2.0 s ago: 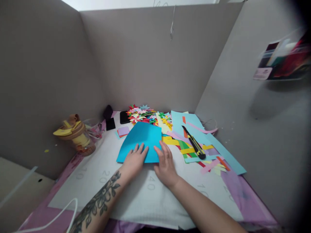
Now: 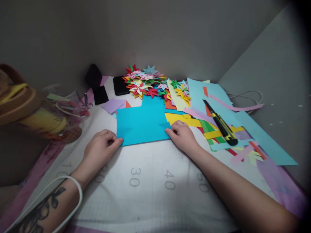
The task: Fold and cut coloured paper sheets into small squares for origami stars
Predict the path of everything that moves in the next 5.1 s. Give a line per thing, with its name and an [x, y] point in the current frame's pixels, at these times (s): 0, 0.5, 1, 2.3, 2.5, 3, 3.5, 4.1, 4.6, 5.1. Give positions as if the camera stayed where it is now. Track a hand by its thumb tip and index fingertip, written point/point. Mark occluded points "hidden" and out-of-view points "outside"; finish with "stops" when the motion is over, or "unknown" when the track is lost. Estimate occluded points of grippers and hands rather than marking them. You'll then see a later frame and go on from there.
left hand: [122, 139]/[115, 146] [121, 140]/[115, 146] [118, 140]/[115, 146] [125, 147]/[143, 145] [126, 147]/[144, 145] [128, 146]/[143, 144] [130, 147]/[144, 144] [137, 151]/[145, 143] [138, 155]/[146, 145] [139, 165]/[146, 145]
right hand: [166, 129]/[172, 136] [166, 129]/[171, 135] [167, 130]/[170, 134] [159, 142]/[145, 143] [159, 142]/[146, 144] [159, 142]/[146, 143] [158, 143]/[145, 143] [155, 145]/[146, 142] [156, 132]/[152, 124] [151, 169]/[146, 141]

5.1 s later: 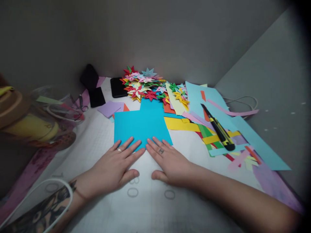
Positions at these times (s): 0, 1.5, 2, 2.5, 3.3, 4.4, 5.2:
bright blue paper sheet: [141, 129] [136, 136] [137, 132] [138, 132] [149, 155] [142, 135] [141, 138]
right hand: [149, 177]/[145, 147] [162, 170]/[153, 154] [165, 158]/[160, 146] [167, 156]/[164, 152] [173, 206]/[159, 192] [165, 148]/[152, 142] [166, 143]/[167, 147]

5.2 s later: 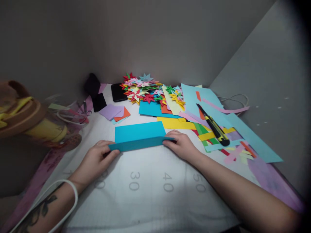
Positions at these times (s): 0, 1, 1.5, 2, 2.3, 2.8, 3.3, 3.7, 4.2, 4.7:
left hand: [119, 150]/[118, 154] [119, 142]/[114, 148] [119, 143]/[113, 148] [118, 143]/[115, 139] [117, 143]/[116, 141] [141, 147]/[142, 140] [140, 149]/[140, 141] [140, 149]/[140, 141] [141, 146]/[140, 142] [139, 146]/[140, 142]
right hand: [163, 140]/[165, 144] [165, 134]/[166, 139] [165, 135]/[164, 130] [156, 145]/[143, 147] [158, 144]/[143, 147] [157, 144]/[146, 146] [148, 136]/[145, 135] [143, 128]/[144, 129] stops

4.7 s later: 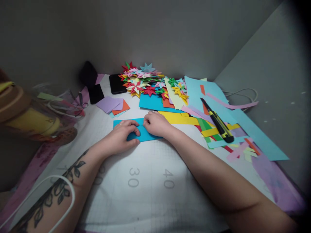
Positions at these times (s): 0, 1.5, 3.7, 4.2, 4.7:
left hand: [138, 141]/[139, 137] [135, 137]/[136, 136] [137, 136]/[135, 126] [116, 139]/[111, 123] [118, 135]/[114, 121]
right hand: [145, 121]/[145, 124] [152, 141]/[140, 143] unknown

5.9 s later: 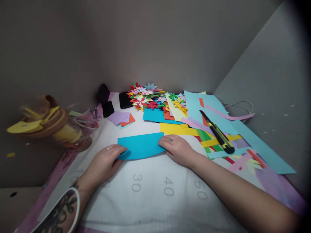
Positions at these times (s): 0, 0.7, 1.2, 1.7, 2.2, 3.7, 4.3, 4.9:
left hand: [121, 157]/[128, 151] [123, 148]/[119, 157] [123, 146]/[116, 154] [123, 147]/[117, 153] [123, 146]/[116, 153] [122, 150]/[138, 150] [129, 154]/[142, 150] [110, 165]/[121, 153]
right hand: [165, 147]/[157, 147] [163, 141]/[164, 147] [163, 141]/[167, 147] [165, 140]/[167, 145] [165, 140]/[167, 145] [159, 148]/[145, 150] [158, 150]/[144, 150] [165, 152]/[156, 149]

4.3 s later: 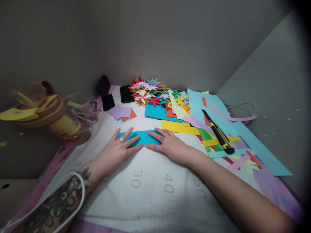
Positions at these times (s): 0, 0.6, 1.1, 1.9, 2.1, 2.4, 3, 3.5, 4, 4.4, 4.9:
left hand: [130, 149]/[142, 146] [110, 160]/[121, 148] [117, 160]/[122, 143] [136, 149]/[134, 138] [132, 139]/[129, 143] [127, 139]/[125, 143] [125, 140]/[123, 145] [134, 144]/[151, 142] [136, 145]/[154, 145] [135, 145]/[154, 146] [141, 151]/[156, 145]
right hand: [159, 147]/[145, 146] [166, 149]/[157, 145] [172, 146]/[163, 140] [161, 141]/[160, 138] [163, 136]/[163, 141] [162, 137]/[164, 140] [161, 136]/[163, 138] [162, 137]/[164, 133] [162, 139]/[160, 134] [164, 150]/[161, 143] [159, 159]/[155, 147]

